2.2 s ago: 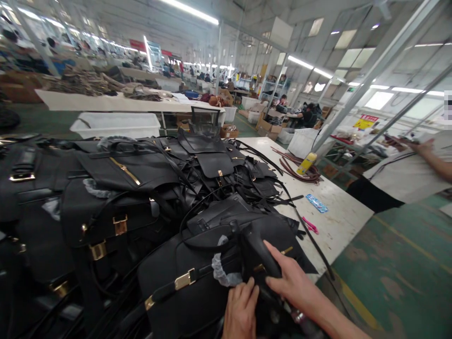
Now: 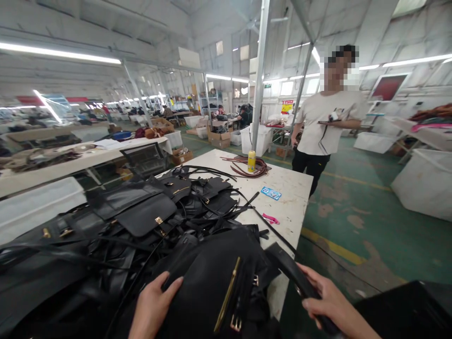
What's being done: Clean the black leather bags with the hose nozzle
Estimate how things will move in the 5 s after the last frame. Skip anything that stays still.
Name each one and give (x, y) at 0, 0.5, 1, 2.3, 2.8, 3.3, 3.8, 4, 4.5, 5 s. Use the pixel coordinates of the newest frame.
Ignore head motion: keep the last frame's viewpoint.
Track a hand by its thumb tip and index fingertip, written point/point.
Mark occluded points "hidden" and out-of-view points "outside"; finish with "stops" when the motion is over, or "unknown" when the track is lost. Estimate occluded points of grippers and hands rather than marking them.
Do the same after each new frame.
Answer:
black hose nozzle: (291, 270) (256, 298) (243, 280) (211, 258) (203, 261) (204, 278) (235, 249) (266, 276) (241, 305) (271, 274)
black leather bag with gold zipper: hidden hidden (186, 320) (190, 302) (189, 300) (190, 307) (194, 310) (188, 319) (188, 329) (137, 308)
right hand: (304, 299)/(293, 262) (280, 337)/(250, 289) (258, 309)/(241, 271) (216, 281)/(209, 254) (209, 281)/(200, 257) (218, 312)/(206, 273) (241, 272)/(235, 242) (287, 310)/(264, 267) outside/(240, 291) (284, 312)/(273, 266)

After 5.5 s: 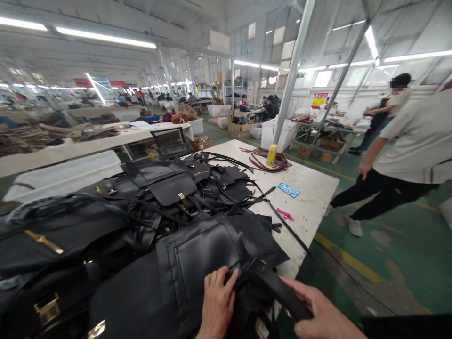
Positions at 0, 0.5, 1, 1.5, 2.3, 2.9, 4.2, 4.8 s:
black hose nozzle: (276, 286) (260, 264) (227, 278) (182, 328) outside (206, 320) (220, 272) (196, 311)
black leather bag with gold zipper: (187, 273) (187, 277) (184, 285) (186, 280) (190, 280) (188, 279) (190, 301) (191, 301)
left hand: (228, 288)/(239, 271) (230, 285)/(237, 277) (184, 319)/(189, 301) outside/(159, 312) (168, 337)/(155, 315) (167, 335)/(157, 311) (166, 337)/(160, 314) (163, 303)/(153, 281)
right hand: (304, 337)/(274, 279) (270, 292)/(258, 256) (241, 313)/(225, 266) outside/(181, 311) outside/(200, 330) outside/(205, 312) (232, 301)/(220, 260) outside/(197, 296)

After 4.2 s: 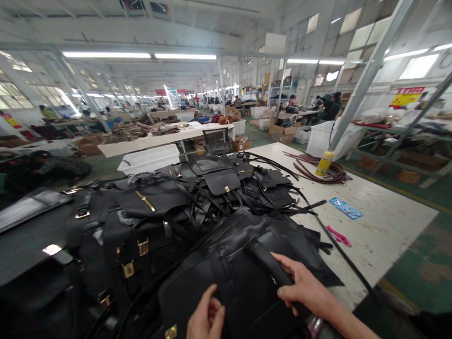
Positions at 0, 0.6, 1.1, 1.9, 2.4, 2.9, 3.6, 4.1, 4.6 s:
black hose nozzle: (268, 264) (246, 288) (221, 271) (272, 228) (282, 242) (321, 251) (334, 263) (294, 223) (257, 217)
black leather bag with gold zipper: (237, 278) (239, 280) (243, 267) (244, 274) (243, 270) hidden hidden hidden (231, 272)
left hand: (218, 297)/(212, 277) (215, 270)/(207, 250) (215, 275)/(211, 263) (225, 268)/(223, 261) (223, 289)/(221, 264) unknown
right hand: (282, 294)/(267, 253) (265, 325)/(245, 276) (231, 303)/(220, 258) (278, 236)/(273, 228) (286, 257)/(281, 235) (325, 271)/(323, 245) (349, 295)/(333, 259) (299, 242)/(291, 223) (255, 226)/(254, 216)

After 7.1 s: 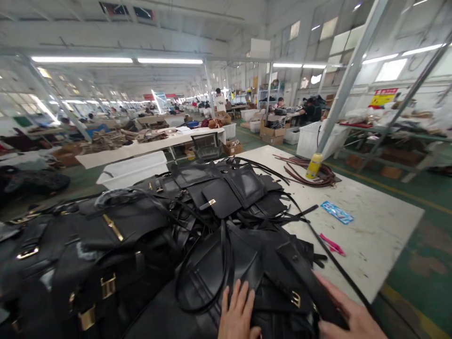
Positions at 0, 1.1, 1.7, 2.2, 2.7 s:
black hose nozzle: (314, 287) (272, 258) (261, 299) outside (206, 325)
black leather bag: (226, 278) (214, 295) (222, 310) (231, 316) hidden
left hand: (255, 325)/(255, 296) (215, 315)/(214, 287) (185, 293)/(183, 290) (192, 317)/(197, 314) unknown
right hand: (324, 324)/(308, 273) (274, 269)/(270, 252) unknown

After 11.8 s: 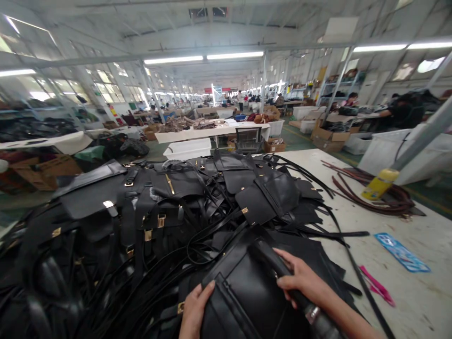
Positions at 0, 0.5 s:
black hose nozzle: (273, 259) (276, 226)
left hand: (213, 285)/(211, 284) (213, 275)/(210, 276)
right hand: (280, 281)/(272, 250) (275, 231)/(273, 219)

